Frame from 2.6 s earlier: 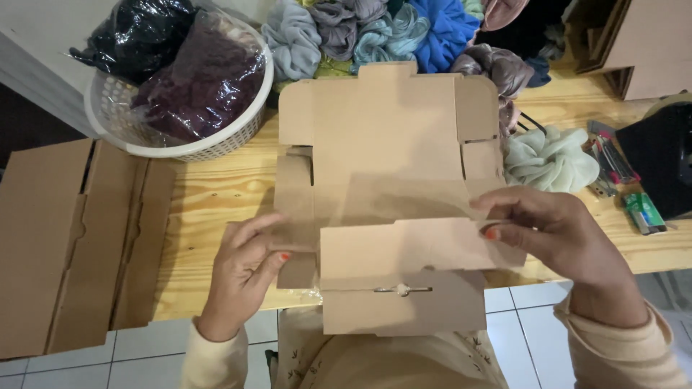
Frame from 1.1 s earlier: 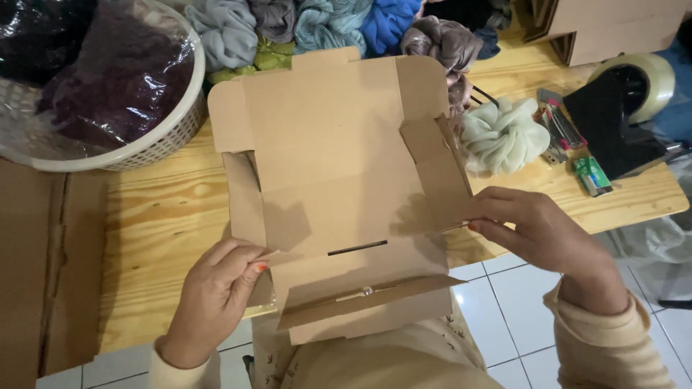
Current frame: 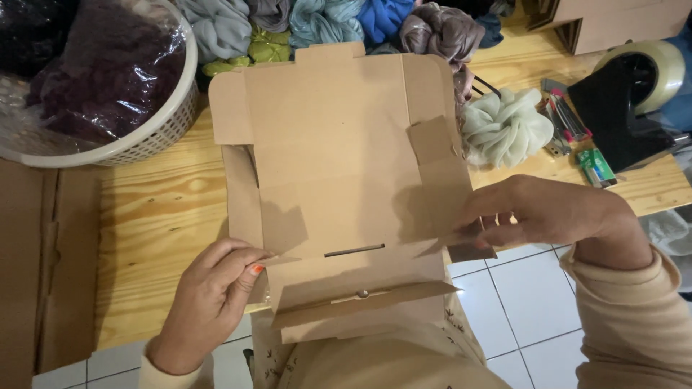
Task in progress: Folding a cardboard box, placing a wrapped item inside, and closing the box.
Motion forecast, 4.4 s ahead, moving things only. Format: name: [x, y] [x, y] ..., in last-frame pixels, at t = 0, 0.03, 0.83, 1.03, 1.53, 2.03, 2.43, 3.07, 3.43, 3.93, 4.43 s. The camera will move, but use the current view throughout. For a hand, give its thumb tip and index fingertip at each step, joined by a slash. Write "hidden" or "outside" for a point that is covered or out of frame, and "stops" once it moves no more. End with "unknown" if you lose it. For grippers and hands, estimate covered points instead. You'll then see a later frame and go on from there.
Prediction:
foldable cardboard mailer box: [344, 194] [344, 194] [335, 179] [336, 175] [332, 168] [326, 156] [330, 159] [330, 162] [339, 164] [326, 159] [319, 161]
left hand: [256, 264]/[270, 254] [256, 263]/[269, 252] [304, 327]/[290, 248] [321, 335]/[293, 250] [318, 309]/[300, 248] [304, 270]/[303, 246] [293, 274]/[302, 241] [293, 252]/[298, 225] [308, 250]/[297, 241] [280, 249]/[284, 241] [292, 244]/[285, 238]
right hand: [483, 241]/[455, 234] [478, 237]/[463, 234] [424, 265]/[413, 213] [434, 266]/[416, 211] [430, 225]/[417, 203] [426, 201]/[414, 180] [416, 215]/[409, 183] [412, 219]/[406, 189] [400, 223]/[410, 212] [384, 198]/[372, 169] [156, 36]/[194, 20]

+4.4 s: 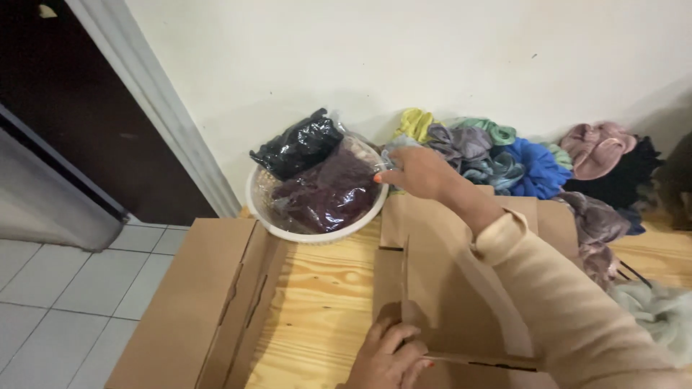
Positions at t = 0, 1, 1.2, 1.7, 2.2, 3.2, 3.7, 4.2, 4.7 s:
foldable cardboard mailer box: [470, 292] [478, 293] [474, 293] [486, 289] [492, 292] [493, 299] stops
plastic-wrapped maroon fabric item: [327, 189] [323, 176] [344, 149] [486, 289] [479, 321] [474, 325] [497, 335] [488, 335] [475, 332]
left hand: [429, 357]/[423, 348] [426, 356]/[423, 350] [427, 357]/[424, 349] [429, 358]/[425, 350] [432, 359]/[428, 349] [465, 371]/[461, 330] [501, 384]/[503, 307] [499, 385]/[503, 314] [446, 309]/[417, 254]
right hand: [377, 176]/[397, 169] [353, 168]/[361, 153] [392, 138]/[399, 123] [454, 246]/[448, 256] [455, 306]/[433, 260] [491, 344]/[483, 298] [548, 320]/[555, 278] [518, 364]/[519, 299] [514, 353]/[508, 304]

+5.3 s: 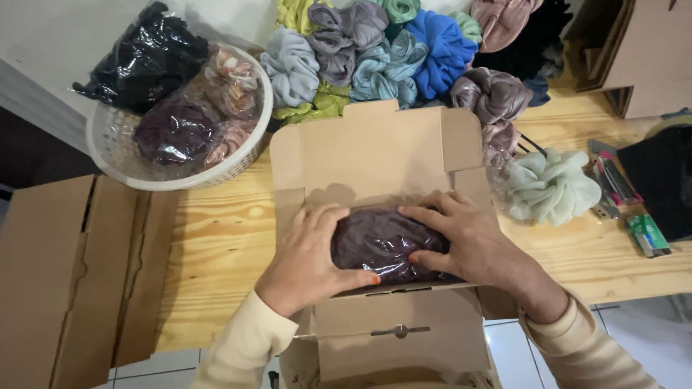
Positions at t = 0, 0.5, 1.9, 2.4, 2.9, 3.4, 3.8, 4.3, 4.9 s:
plastic-wrapped maroon fabric item: [384, 246] [394, 247] [396, 248] [398, 252] [397, 257] [394, 247] [373, 262] stops
left hand: [378, 278]/[348, 211] [401, 279]/[402, 203] [412, 268]/[432, 209] [412, 267]/[427, 208] [406, 270]/[428, 209] [401, 254]/[412, 204] [400, 259]/[370, 265] [334, 271]/[304, 223] [313, 261]/[275, 213]
right hand: [411, 259]/[402, 212] [414, 262]/[407, 205] [414, 146]/[420, 140] [412, 138]/[412, 129] [411, 138]/[417, 123] [429, 199]/[414, 194] [439, 207]/[421, 199] [426, 281]/[405, 225] [317, 233]/[304, 237]

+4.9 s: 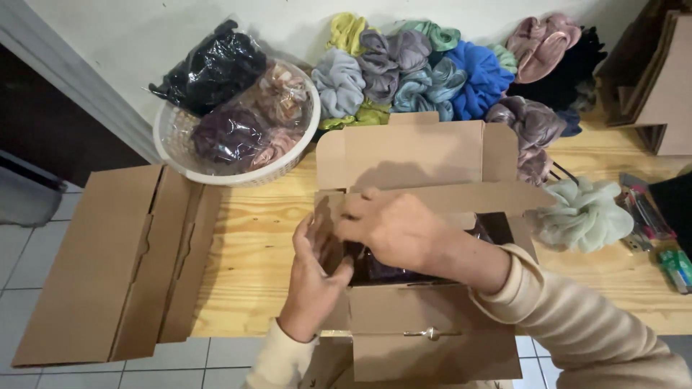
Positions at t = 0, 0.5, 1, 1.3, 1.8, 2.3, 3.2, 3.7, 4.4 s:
foldable cardboard mailer box: [422, 232] [427, 230] [433, 227] [436, 227] [436, 229] [436, 230] [442, 238] [445, 237] [441, 232]
left hand: [349, 259]/[317, 211] [347, 252]/[342, 242] [341, 253]/[337, 245] [344, 251]/[333, 232] [345, 247]/[337, 227] [348, 240]/[344, 220] [371, 265]/[355, 218] [375, 264]/[356, 215] [376, 261]/[357, 215]
right hand: [358, 232]/[345, 234] [365, 222]/[349, 229] [374, 211]/[355, 217] [355, 219]/[348, 228] [366, 212]/[360, 216] [368, 253]/[349, 225] [548, 251]/[548, 209] [545, 222]/[545, 189] [532, 216]/[529, 190]

